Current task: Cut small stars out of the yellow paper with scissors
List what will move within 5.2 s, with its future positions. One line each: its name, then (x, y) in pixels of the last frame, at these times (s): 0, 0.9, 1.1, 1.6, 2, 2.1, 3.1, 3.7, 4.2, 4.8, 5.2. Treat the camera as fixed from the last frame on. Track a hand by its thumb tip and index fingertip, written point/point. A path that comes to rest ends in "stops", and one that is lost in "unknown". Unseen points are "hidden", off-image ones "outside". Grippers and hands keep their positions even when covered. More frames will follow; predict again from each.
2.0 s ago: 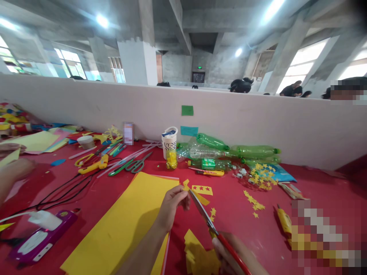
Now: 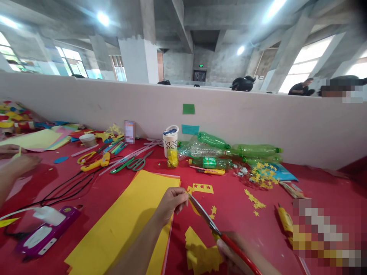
red-handled scissors: (216, 230) (216, 229) (216, 229) (215, 229) (214, 227) (214, 227) (215, 226) (242, 207) (252, 206) (240, 209) (231, 211)
yellow paper strip: (194, 205) (200, 203) (203, 202) (204, 200) (203, 199) (203, 198) (199, 202) (226, 208) (235, 201) (224, 209) (210, 207)
small yellow paper star: hidden hidden hidden hidden hidden hidden (189, 187) (208, 206) (215, 210) hidden hidden
left hand: (188, 195)/(186, 205) (188, 193)/(188, 204) (189, 193)/(189, 205) (191, 194)/(190, 205) (192, 192)/(193, 205) (192, 192)/(193, 205) (192, 194)/(195, 206) (210, 206)/(208, 219) (214, 215)/(210, 215) (221, 213)/(220, 215) (217, 217)/(216, 225)
right hand: (216, 236)/(226, 256) (214, 235)/(223, 253) (216, 235)/(222, 252) (216, 235)/(221, 253) (214, 233)/(220, 254) (214, 233)/(220, 253) (214, 231)/(220, 248) (231, 213)/(236, 221) (237, 206)/(243, 214) (227, 214)/(231, 220) (219, 216)/(224, 225)

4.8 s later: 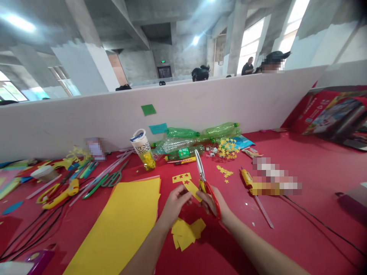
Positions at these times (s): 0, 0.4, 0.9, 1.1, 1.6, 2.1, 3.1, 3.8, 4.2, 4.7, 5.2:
red-handled scissors: (205, 184) (199, 189) (193, 202) stops
yellow paper strip: (193, 189) (182, 192) (160, 186) (161, 188) (158, 188) stops
left hand: (191, 193)/(192, 195) (189, 197)/(190, 204) (166, 185)/(170, 192) (168, 186)/(172, 194) (167, 186)/(170, 193) (167, 186)/(169, 192) (167, 186)/(169, 193) (164, 185)/(168, 194) (160, 183)/(162, 181) (166, 185)/(169, 191) (160, 183)/(161, 186)
right hand: (196, 192)/(200, 195) (190, 196)/(196, 202) (189, 214)/(201, 214) (188, 214)/(200, 216) (188, 212)/(198, 221) (188, 210)/(197, 221) (187, 210)/(198, 221) (186, 209)/(198, 219) (189, 206)/(199, 218) (187, 210)/(198, 220) (187, 208)/(198, 219)

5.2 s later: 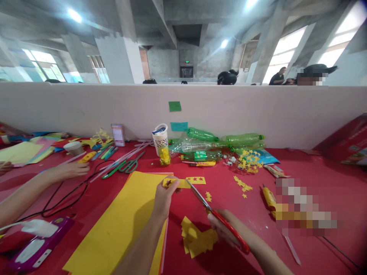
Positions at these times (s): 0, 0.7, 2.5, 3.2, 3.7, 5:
yellow paper strip: (177, 183) (182, 196) hidden (177, 183) (174, 176) (177, 173)
left hand: (180, 181)/(180, 184) (187, 184)/(185, 190) (201, 201)/(202, 210) (185, 184)/(190, 191) (182, 182)/(183, 188) (182, 183)/(184, 187)

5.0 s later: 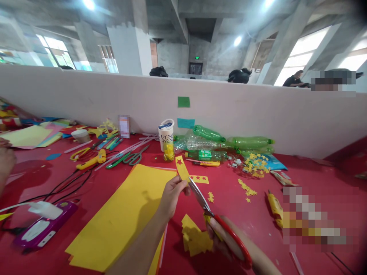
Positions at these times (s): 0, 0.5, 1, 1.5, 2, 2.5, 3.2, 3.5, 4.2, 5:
left hand: (186, 181)/(189, 185) (185, 182)/(186, 188) (186, 183)/(186, 189) (186, 183)/(186, 189) (186, 182)/(186, 188) (187, 182)/(189, 194) (189, 183)/(190, 194) (189, 183)/(190, 194) (187, 182)/(189, 190) (188, 182)/(189, 189)

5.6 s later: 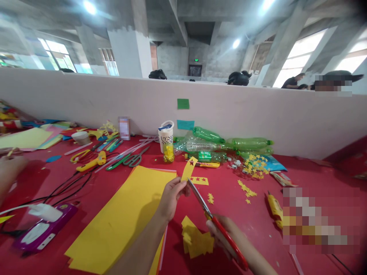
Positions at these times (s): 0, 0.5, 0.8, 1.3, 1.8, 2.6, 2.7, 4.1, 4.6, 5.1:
yellow paper strip: (189, 170) (196, 176) (196, 175) (196, 175) (196, 176) (194, 174) (194, 174) (189, 173) stops
left hand: (186, 181)/(187, 185) (186, 182)/(188, 188) (186, 182)/(187, 188) (186, 182)/(187, 188) (185, 182)/(186, 187) (184, 182)/(186, 190) (185, 183)/(186, 192) (187, 185)/(186, 197) stops

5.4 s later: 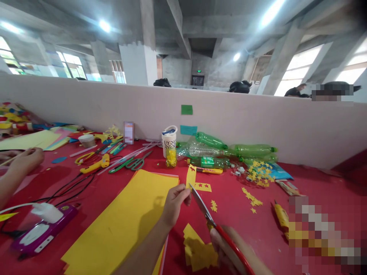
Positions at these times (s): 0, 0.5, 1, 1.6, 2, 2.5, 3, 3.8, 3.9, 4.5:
yellow paper strip: (191, 178) (200, 182) (199, 187) (202, 190) (201, 191) (201, 197) (197, 195) (197, 196) (197, 197) (195, 198)
left hand: (189, 189)/(190, 202) (186, 186)/(188, 192) (187, 185)/(188, 193) (189, 187)/(189, 194) (188, 188)/(188, 193) (187, 189)/(185, 195) (186, 188)/(183, 196) stops
right hand: (209, 227)/(217, 248) (212, 225)/(221, 244) (207, 227)/(216, 244) (211, 227)/(215, 246) (211, 227)/(215, 247) (211, 230)/(219, 249) (212, 230)/(221, 248) (211, 231)/(218, 249) (213, 231)/(221, 250) (212, 234)/(222, 250)

